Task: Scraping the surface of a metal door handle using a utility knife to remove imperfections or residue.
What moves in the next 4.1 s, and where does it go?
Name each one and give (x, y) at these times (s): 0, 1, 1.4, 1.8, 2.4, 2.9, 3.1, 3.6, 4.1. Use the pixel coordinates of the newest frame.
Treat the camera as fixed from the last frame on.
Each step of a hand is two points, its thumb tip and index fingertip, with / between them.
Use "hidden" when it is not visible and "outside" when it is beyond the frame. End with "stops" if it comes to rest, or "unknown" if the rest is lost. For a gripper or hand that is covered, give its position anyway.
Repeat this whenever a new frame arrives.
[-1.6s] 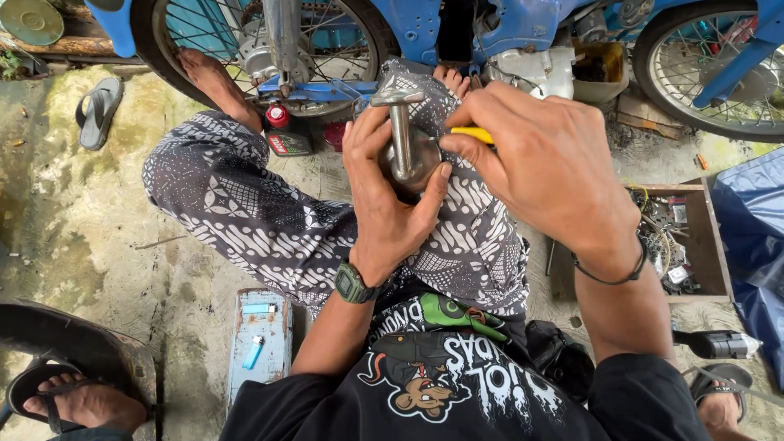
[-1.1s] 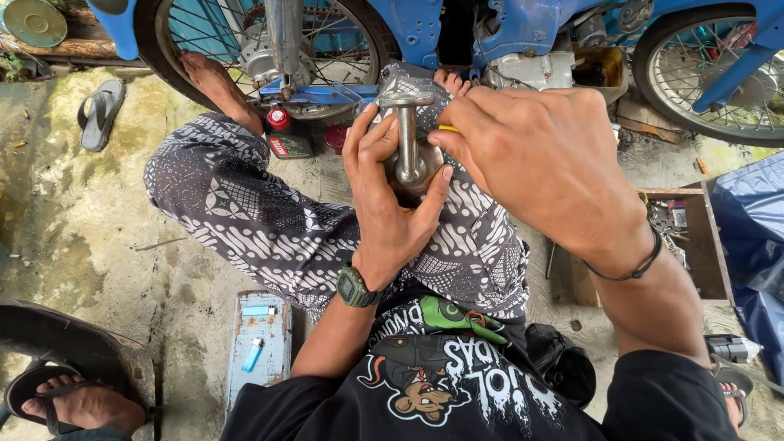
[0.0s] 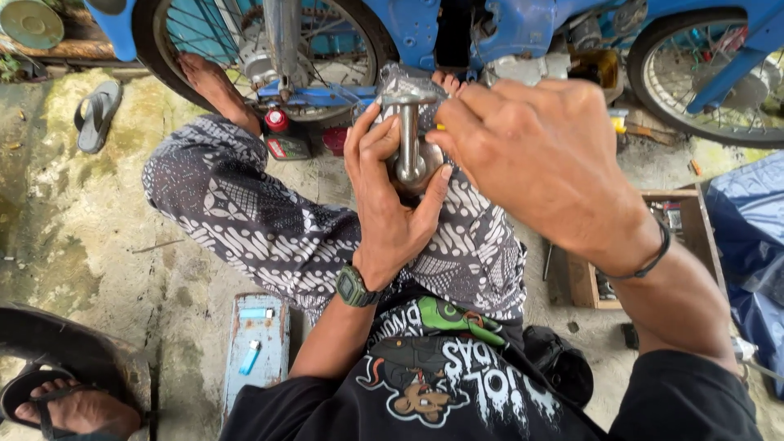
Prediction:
silver metal door handle: (409, 147) (407, 147) (410, 146) (406, 144) (404, 143) (405, 146) (406, 144) (403, 132) (406, 145)
yellow and gray utility knife: (527, 125) (526, 134) (530, 131) (523, 140) (524, 134) (524, 140) (465, 120) (479, 142) (453, 148)
left hand: (444, 165)/(404, 138) (442, 166)/(404, 138) (443, 168)/(406, 137) (439, 167)/(402, 134) (441, 166)/(399, 134) (440, 168)/(401, 136) (444, 170)/(401, 135) (429, 174)/(406, 112) (428, 188)/(411, 125)
right hand: (431, 131)/(462, 110) (424, 139)/(479, 151) (428, 134)/(481, 135) (426, 145)/(475, 153) (425, 141)/(474, 142) (424, 149)/(474, 152) (438, 123)/(467, 111) (452, 156)/(454, 135) (433, 162)/(443, 137)

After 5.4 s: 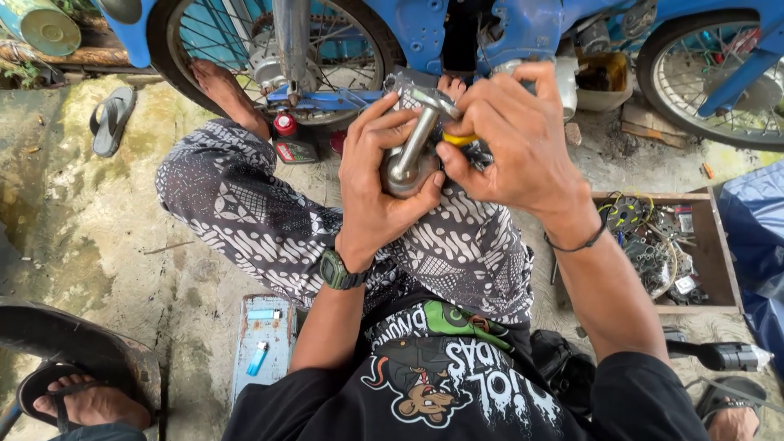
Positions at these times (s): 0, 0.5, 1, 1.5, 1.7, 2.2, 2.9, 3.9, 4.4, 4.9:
silver metal door handle: (414, 146) (412, 146) (417, 143) (422, 144) (423, 143) (407, 144) (345, 171) (327, 164) (363, 149) (394, 124)
yellow and gray utility knife: (463, 138) (458, 144) (479, 136) (467, 143) (511, 131) (643, 106) (602, 175) (712, 224) (634, 207) (528, 195)
left hand: (444, 172)/(417, 133) (444, 170)/(412, 133) (452, 179)/(415, 127) (454, 179)/(422, 130) (453, 178)/(421, 130) (444, 170)/(408, 127) (359, 175)/(367, 160) (340, 162)/(340, 141) (336, 152)/(370, 127) (334, 134)/(417, 106)
right hand: (442, 143)/(465, 136) (440, 153)/(459, 142) (451, 149)/(465, 133) (432, 143)/(463, 126) (439, 129)/(465, 129) (627, 77)/(616, 85) (585, 159)/(582, 166) (755, 195)/(735, 202) (693, 161)/(688, 171) (584, 160)/(580, 157)

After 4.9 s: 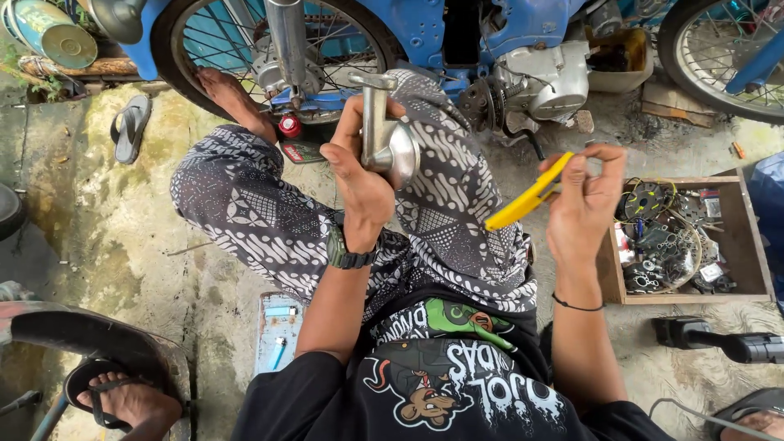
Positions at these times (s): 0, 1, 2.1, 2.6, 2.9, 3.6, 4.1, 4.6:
silver metal door handle: (381, 134) (395, 131) (430, 169) (423, 170) (419, 181) (405, 170) (407, 167) (400, 153)
yellow and gray utility knife: (530, 194) (488, 247) (583, 222) (559, 221) (556, 230) (549, 229) (545, 214) (507, 211)
left hand: (320, 149)/(406, 113) (392, 121)/(399, 117) (410, 162)/(420, 130) (428, 231)/(436, 153) (454, 236)/(429, 158) (437, 218)/(424, 163) (440, 216)/(424, 158) (422, 200)/(413, 146)
right hand: (587, 156)/(584, 153) (498, 215)/(484, 194) (490, 211)/(504, 200) (473, 224)/(487, 203) (468, 230)/(486, 209) (488, 211)/(490, 189) (476, 191)/(490, 178) (441, 185)/(454, 169)

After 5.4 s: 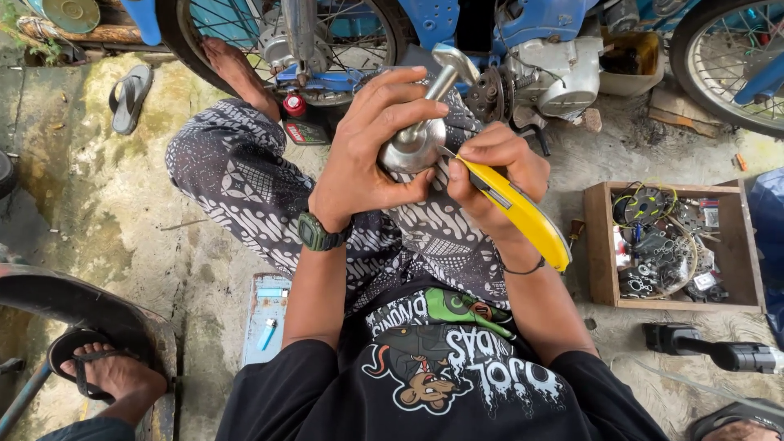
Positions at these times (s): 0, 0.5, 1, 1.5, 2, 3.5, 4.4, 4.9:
right hand: (454, 165)/(470, 157) (450, 171)/(468, 164) (449, 172)/(463, 166) (443, 168)/(456, 158) (444, 167)/(461, 158) (441, 164)/(455, 164) (439, 160)/(458, 160) (446, 153)/(463, 154)

